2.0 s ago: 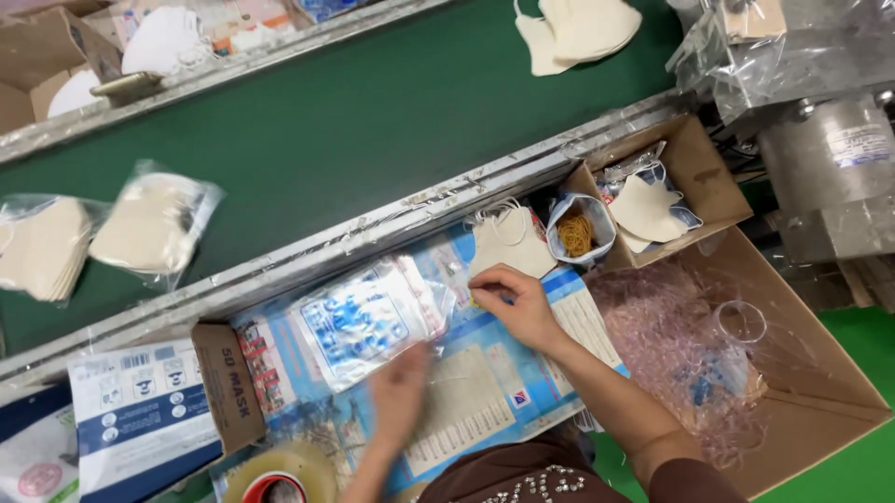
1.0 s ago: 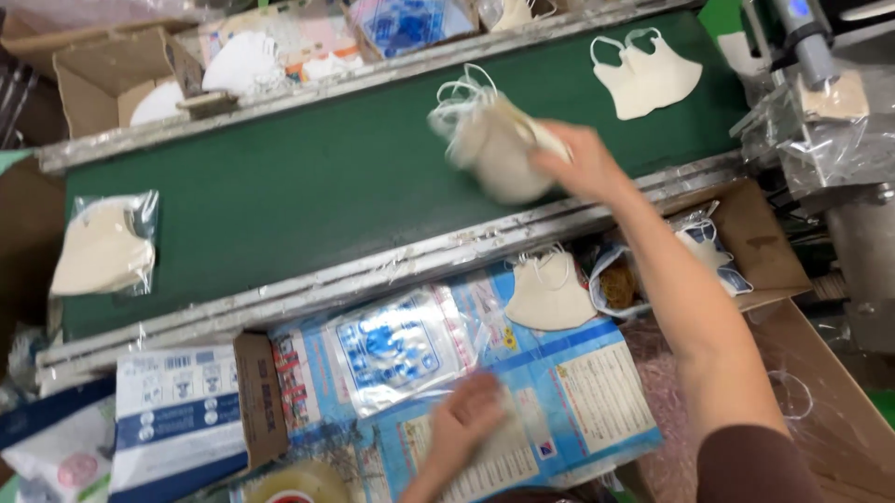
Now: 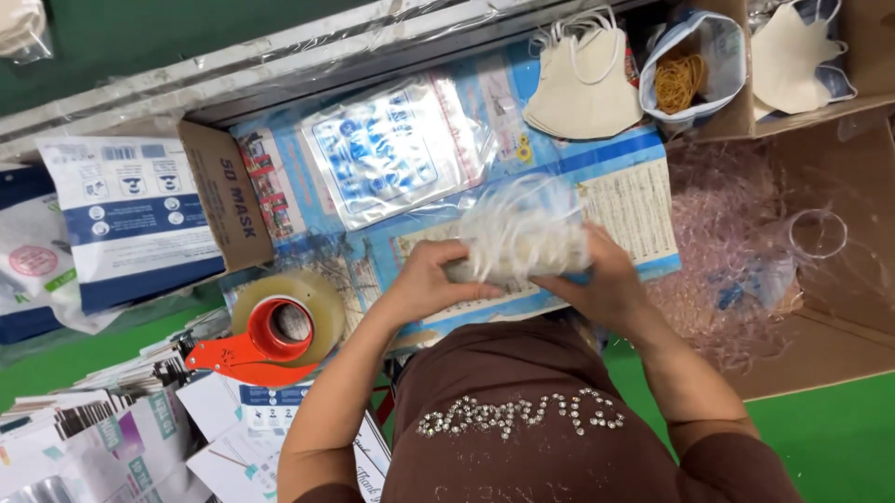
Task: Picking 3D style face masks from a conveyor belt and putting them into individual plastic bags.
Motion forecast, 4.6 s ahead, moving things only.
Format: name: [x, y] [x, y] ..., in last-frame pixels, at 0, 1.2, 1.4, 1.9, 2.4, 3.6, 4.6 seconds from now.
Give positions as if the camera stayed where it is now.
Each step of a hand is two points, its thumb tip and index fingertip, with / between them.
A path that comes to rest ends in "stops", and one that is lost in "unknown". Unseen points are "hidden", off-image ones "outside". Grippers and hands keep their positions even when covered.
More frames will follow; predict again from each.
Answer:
stack of cream face masks: [523, 240] [517, 293] [532, 137] [493, 160] [522, 219] [495, 285] [508, 277]
clear plastic bag: hidden hidden [378, 156] [387, 175] [412, 254] [494, 263] [504, 267]
left hand: [495, 304]/[501, 255] [507, 292]/[529, 266] [417, 159]/[400, 133] [416, 164]/[414, 163] [449, 242]/[403, 167] [486, 242]/[469, 240] [508, 270]/[512, 243]
right hand: [535, 273]/[541, 229] [511, 280]/[496, 223] [503, 172]/[505, 137] [481, 187]/[491, 159] [499, 254]/[498, 220] [555, 220]/[570, 188] [520, 250]/[513, 234]

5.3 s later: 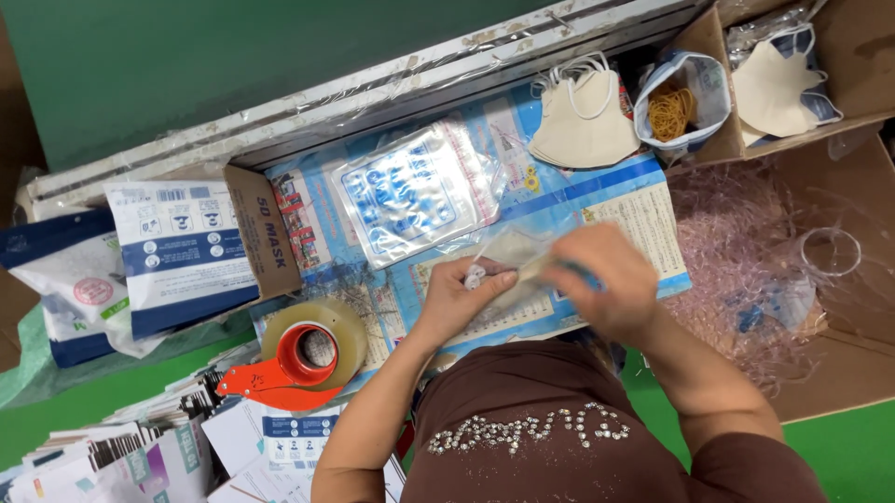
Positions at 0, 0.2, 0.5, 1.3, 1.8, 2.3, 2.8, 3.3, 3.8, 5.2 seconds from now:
stack of cream face masks: [510, 277] [504, 296] [503, 297] [496, 323] [505, 307] [544, 310] [561, 337] [537, 296] [61, 62] [61, 62]
clear plastic bag: [515, 268] [504, 285] [501, 288] [497, 309] [502, 293] [544, 299] [558, 334] [534, 295] [66, 60] [66, 60]
stack of cream face masks: hidden hidden hidden hidden hidden hidden hidden hidden outside [556, 294]
left hand: [511, 281]/[510, 272] [496, 269]/[508, 269] [492, 271]/[506, 256] [504, 294]/[500, 246] [498, 280]/[479, 228] [513, 262]/[531, 245] [488, 298]/[506, 294] [482, 296]/[488, 289] [366, 193]/[341, 164] [397, 266]/[484, 239]
right hand: [543, 269]/[556, 249] [518, 307]/[509, 265] [511, 314]/[500, 276] [513, 269]/[513, 253] [612, 189]/[613, 179] [708, 278]/[712, 280] [597, 278]/[589, 270] [581, 241]/[583, 226] outside [534, 285]/[541, 229]

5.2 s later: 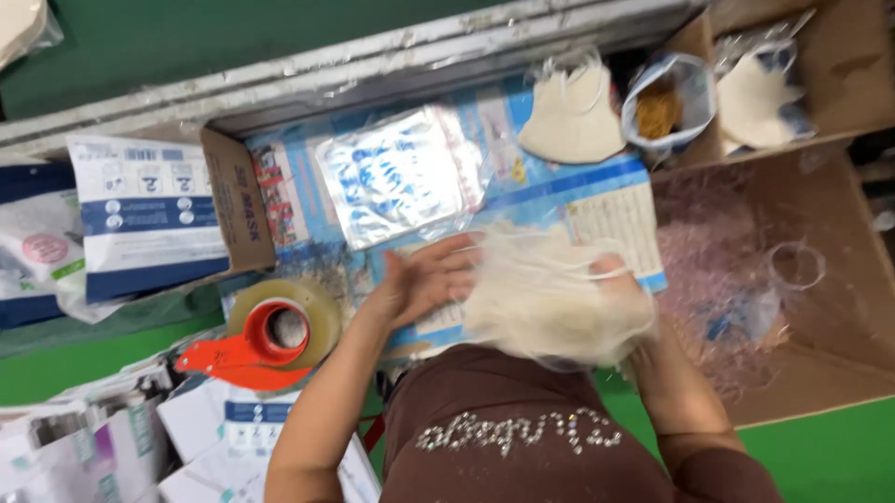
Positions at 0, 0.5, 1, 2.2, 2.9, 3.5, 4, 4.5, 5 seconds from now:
stack of cream face masks: [552, 296] [514, 297] [530, 266] [510, 143] [519, 220] [505, 294] [515, 292] [500, 261] [517, 307]
clear plastic bag: hidden hidden hidden [395, 184] [445, 253] [497, 299] [515, 283] [511, 252] [515, 287]
left hand: [396, 259]/[481, 238] [510, 304]/[502, 242] [463, 291]/[509, 281] [445, 174]/[427, 157] [473, 259]/[475, 245] [531, 326]/[531, 274] [506, 278]/[492, 268] [500, 276]/[493, 271] [495, 279]/[495, 231]
right hand: [529, 286]/[537, 231] [509, 285]/[518, 232] [538, 300]/[537, 256] [490, 183]/[492, 161] [504, 246]/[504, 216] [512, 331]/[505, 281] [536, 273]/[534, 260] [545, 270]/[580, 206] [559, 242]/[561, 231]

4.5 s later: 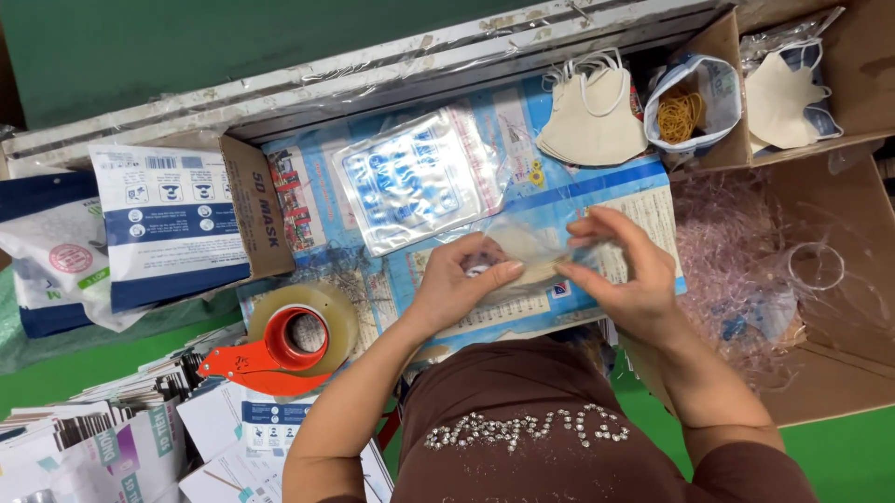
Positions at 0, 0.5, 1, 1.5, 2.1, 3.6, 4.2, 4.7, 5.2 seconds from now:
stack of cream face masks: [520, 261] [540, 309] [544, 327] [559, 294] [623, 368] hidden hidden hidden hidden
clear plastic bag: [529, 251] [534, 288] [542, 308] [555, 280] [617, 365] hidden hidden hidden hidden
stack of cream face masks: hidden hidden hidden hidden hidden outside [490, 244] [533, 283] [501, 263]
left hand: [518, 276]/[510, 271] [513, 280]/[512, 231] [523, 289]/[514, 219] [532, 260]/[542, 231] [577, 313]/[597, 301] [419, 240]/[419, 224] [484, 270]/[462, 219] [470, 332]/[489, 245] [505, 303]/[497, 276]
right hand: [565, 270]/[602, 205] [581, 242]/[585, 231] [545, 232]/[545, 215] [758, 291]/[757, 293] [656, 301]/[646, 294] outside [523, 276]/[527, 201] [535, 308]/[540, 257] [516, 303]/[516, 271]

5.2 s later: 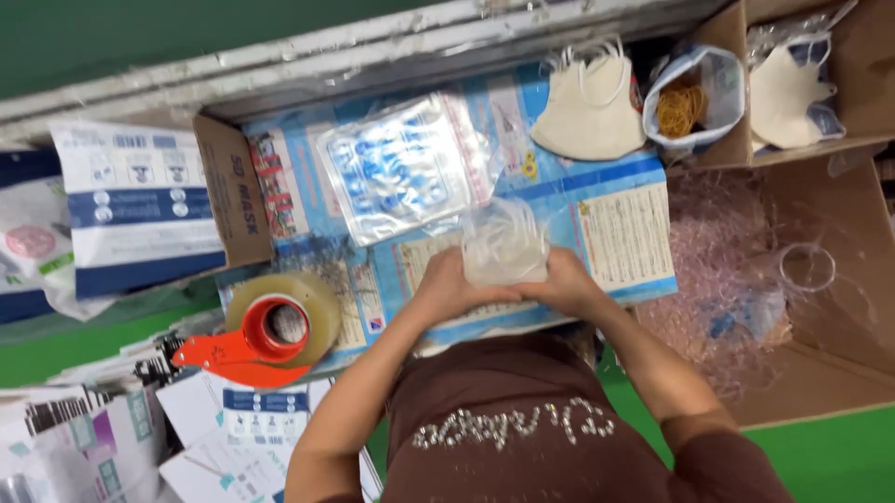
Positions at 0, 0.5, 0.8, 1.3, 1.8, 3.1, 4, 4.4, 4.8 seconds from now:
stack of cream face masks: [503, 249] [524, 287] [536, 295] [516, 278] [528, 146] [526, 189] [534, 273] [510, 276] [500, 265]
clear plastic bag: hidden hidden hidden hidden [416, 167] [408, 173] [486, 278] [501, 277] [502, 251]
left hand: [508, 290]/[500, 262] [510, 298]/[520, 270] [515, 310]/[534, 274] [510, 262]/[504, 252] [455, 161]/[454, 152] [453, 186]/[452, 176] [515, 293]/[499, 281] [516, 302]/[521, 257] [490, 242]/[473, 234]
right hand: [516, 291]/[518, 258] [528, 284]/[537, 230] [524, 279]/[521, 232] [522, 273]/[510, 235] [506, 185]/[519, 150] [519, 206]/[522, 187] [508, 291]/[511, 249] [499, 302]/[480, 271] [538, 251]/[547, 227]

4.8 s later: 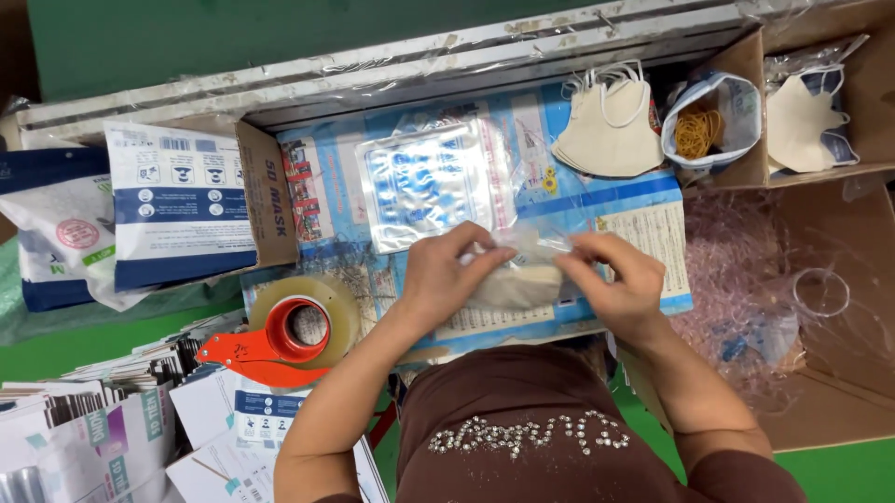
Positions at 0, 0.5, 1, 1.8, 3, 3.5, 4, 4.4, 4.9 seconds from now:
stack of cream face masks: [517, 279] [522, 280] [543, 332] [552, 317] [525, 311] outside outside hidden hidden
clear plastic bag: [520, 265] [517, 269] [541, 317] [560, 298] [522, 306] outside outside hidden hidden
stack of cream face masks: hidden hidden hidden hidden hidden outside outside [455, 68] [500, 245]
left hand: [508, 257]/[491, 249] [500, 279]/[502, 271] [525, 294]/[508, 221] [521, 276]/[542, 256] [488, 293]/[482, 285] [407, 162]/[407, 150] [461, 248]/[465, 241] [426, 162]/[371, 84] [505, 279]/[500, 237]
right hand: [555, 267]/[564, 244] [611, 237]/[627, 224] [523, 244]/[519, 216] [707, 323]/[712, 327] [610, 247]/[617, 229] [579, 179]/[589, 148] outside [516, 106]/[497, 75] [514, 285]/[525, 234]

